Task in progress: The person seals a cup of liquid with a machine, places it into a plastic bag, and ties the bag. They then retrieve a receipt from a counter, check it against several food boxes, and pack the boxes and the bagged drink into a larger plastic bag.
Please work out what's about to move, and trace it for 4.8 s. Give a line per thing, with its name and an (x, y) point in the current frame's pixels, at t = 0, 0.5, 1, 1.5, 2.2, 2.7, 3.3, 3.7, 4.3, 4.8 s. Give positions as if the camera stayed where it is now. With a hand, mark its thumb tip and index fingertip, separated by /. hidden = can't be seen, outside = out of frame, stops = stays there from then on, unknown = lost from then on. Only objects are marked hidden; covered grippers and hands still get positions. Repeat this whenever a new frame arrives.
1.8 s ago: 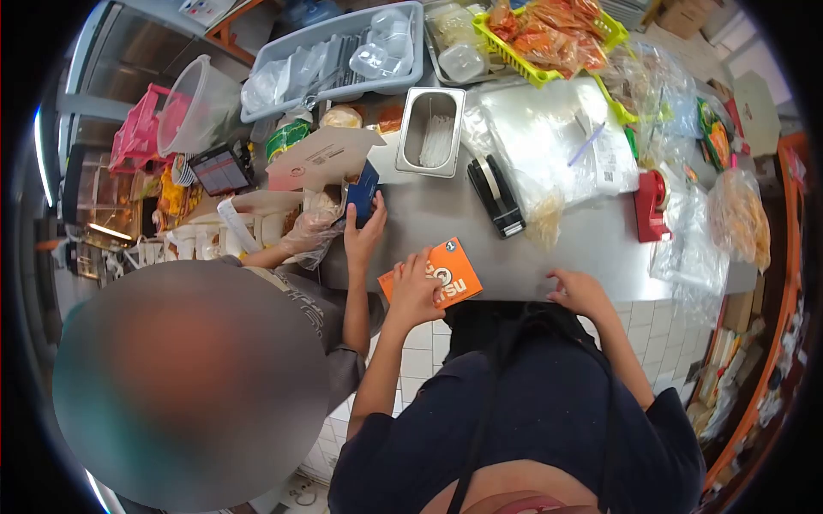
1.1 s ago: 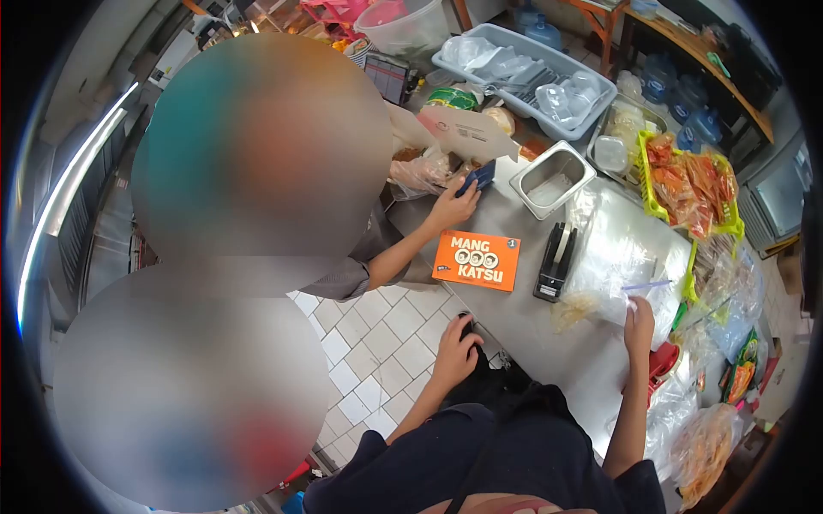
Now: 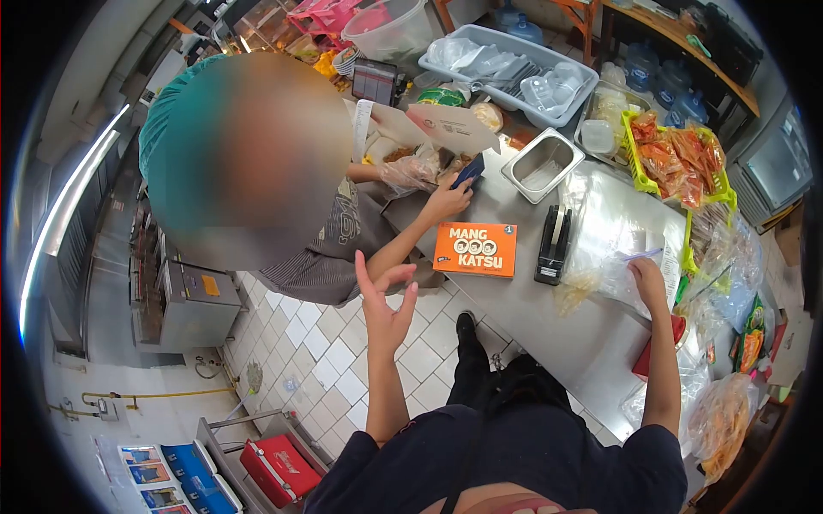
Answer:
orange and blue Mang Katsu food box: (476, 249) (476, 249) (476, 249) (476, 249) (476, 249) (476, 249) (476, 247) (463, 224) (451, 182) (451, 182)
large clear plastic bag: hidden hidden hidden (584, 382) (564, 389) (562, 316) (416, 327) (374, 306) (394, 267) (468, 304)
left hand: (414, 282)/(363, 247) (474, 327)/(452, 287) (448, 373)/(445, 357) (572, 358)/(594, 344) (472, 300)/(514, 297) (442, 297)/(443, 301) (409, 369)/(412, 361) (340, 331)/(352, 332) (416, 317)/(415, 317) (414, 203)/(398, 213)
right hand: (633, 265)/(635, 263) (649, 262)/(648, 269) (642, 296)/(655, 301) (668, 432)/(678, 406) (651, 447)/(659, 441) (691, 327)/(697, 320) (479, 272)/(459, 225) (441, 248)/(434, 204) (433, 309)/(435, 306) (537, 449)/(556, 445)

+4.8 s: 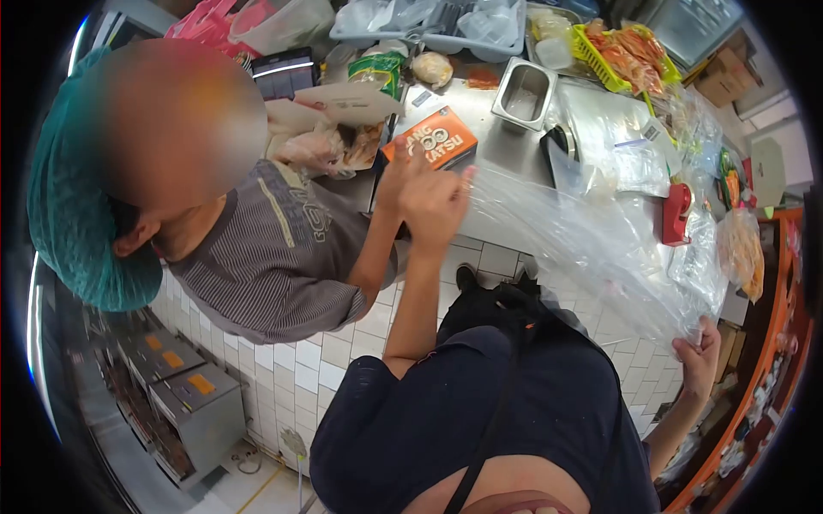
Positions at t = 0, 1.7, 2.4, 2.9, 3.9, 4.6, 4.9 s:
large clear plastic bag: (585, 251) (592, 255) (615, 266) (648, 285) (518, 353) (555, 337) (575, 333)
left hand: (464, 171)/(449, 191) (622, 100)/(634, 109) (703, 172)/(702, 167) (758, 191)/(749, 175) (500, 371)/(492, 366) (513, 328)/(509, 328) (530, 329)/(527, 332)
right hand: (682, 335)/(690, 322) (636, 266)/(640, 229) (639, 271)/(640, 246) (637, 266)/(639, 252) (556, 333)/(553, 327) (583, 400)/(562, 380) (644, 356)/(608, 351)

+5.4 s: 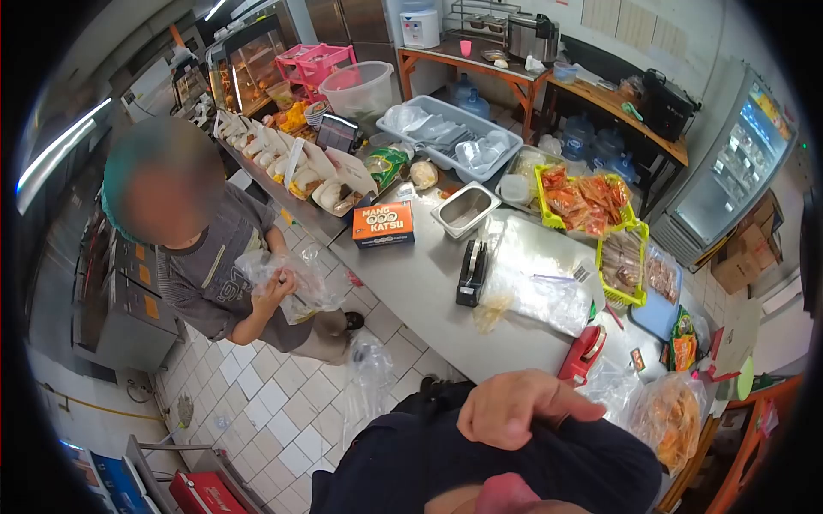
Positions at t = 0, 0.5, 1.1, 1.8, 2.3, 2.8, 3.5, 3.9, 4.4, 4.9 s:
large clear plastic bag: (366, 383) (357, 365) (358, 354) (358, 369) (409, 361) (415, 376) (394, 394) (329, 417) (341, 417) (341, 415)
left hand: (489, 430)/(494, 456) (397, 417)/(396, 420) (362, 386)/(361, 383) (423, 342)/(432, 328) (532, 295)/(545, 324) (416, 388)/(425, 368) (374, 421)/(376, 411) (328, 442)/(328, 428) stops
right hand: (609, 419)/(526, 439) (454, 374)/(541, 358) (401, 369)/(385, 354) (397, 377)/(400, 371) (400, 372)/(407, 363) (530, 341)/(565, 317) (448, 343)/(481, 330) (473, 352)/(511, 349) (476, 366)/(513, 364) (450, 368)/(484, 357)

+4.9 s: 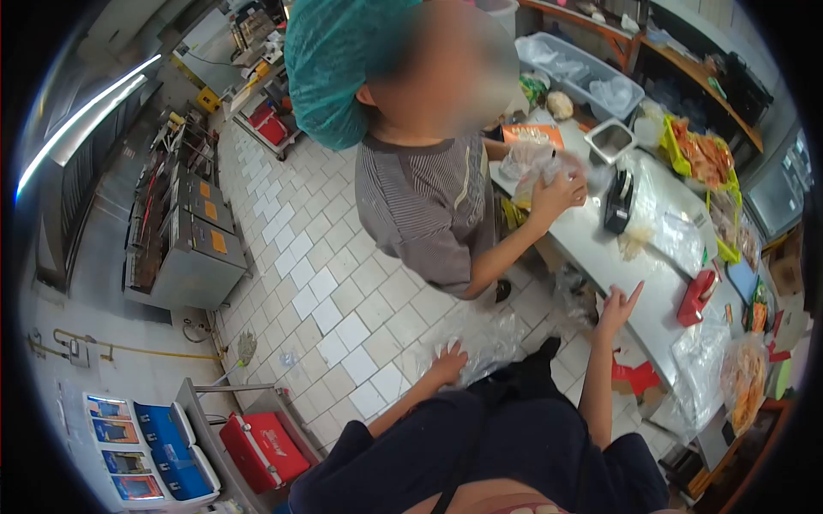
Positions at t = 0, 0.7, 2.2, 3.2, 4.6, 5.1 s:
large clear plastic bag: (473, 344) (471, 347) (540, 339) (522, 321) (556, 207) (557, 193)
left hand: (457, 370)/(462, 357) (462, 367)/(468, 352) (535, 366)/(533, 352) (514, 365)/(540, 318) (532, 183)/(530, 165) (557, 203)/(540, 194)
right hand: (614, 287)/(639, 279) (524, 339)/(524, 331) (694, 291)/(712, 272) (541, 353)/(548, 333) (588, 245)/(583, 217) (531, 141)/(517, 118)

